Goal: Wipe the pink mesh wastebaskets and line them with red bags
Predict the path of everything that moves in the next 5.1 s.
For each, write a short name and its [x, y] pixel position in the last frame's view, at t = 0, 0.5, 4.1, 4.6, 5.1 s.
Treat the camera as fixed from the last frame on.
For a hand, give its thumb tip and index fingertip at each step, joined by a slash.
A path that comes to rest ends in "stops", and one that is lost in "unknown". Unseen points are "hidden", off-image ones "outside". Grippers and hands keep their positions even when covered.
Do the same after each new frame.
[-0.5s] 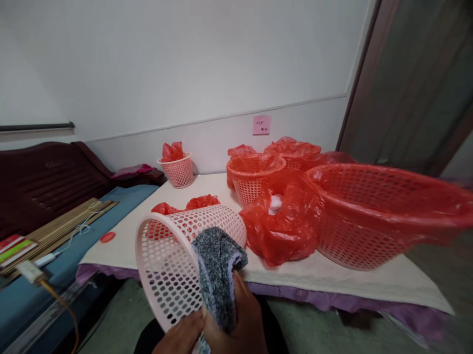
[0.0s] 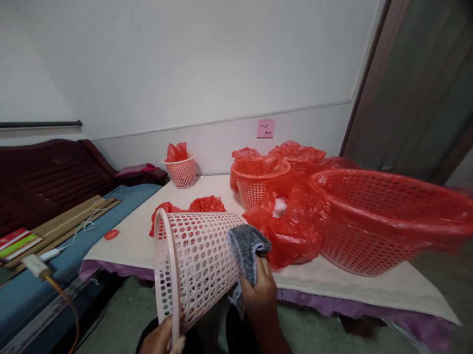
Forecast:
grey cleaning cloth: [247, 254] [197, 285] [220, 280] [231, 260] [229, 269]
right hand: [244, 271]/[248, 252] [204, 314]/[197, 288] [209, 304]/[216, 273] [230, 283]/[232, 250] [221, 292]/[228, 261]

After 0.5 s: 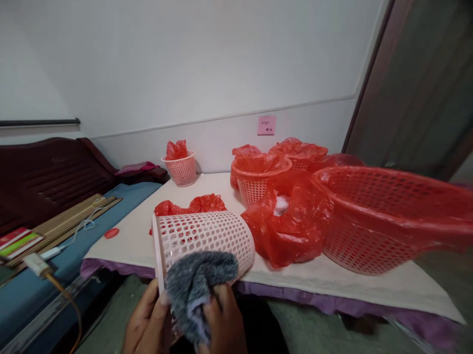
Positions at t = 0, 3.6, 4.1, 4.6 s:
grey cleaning cloth: [197, 285] [220, 280] [231, 259] [229, 268]
left hand: [171, 289]/[171, 273] [198, 267]/[201, 255] unknown
right hand: [203, 315]/[196, 289] [208, 305]/[216, 274] [230, 283]/[232, 250] [221, 292]/[228, 261]

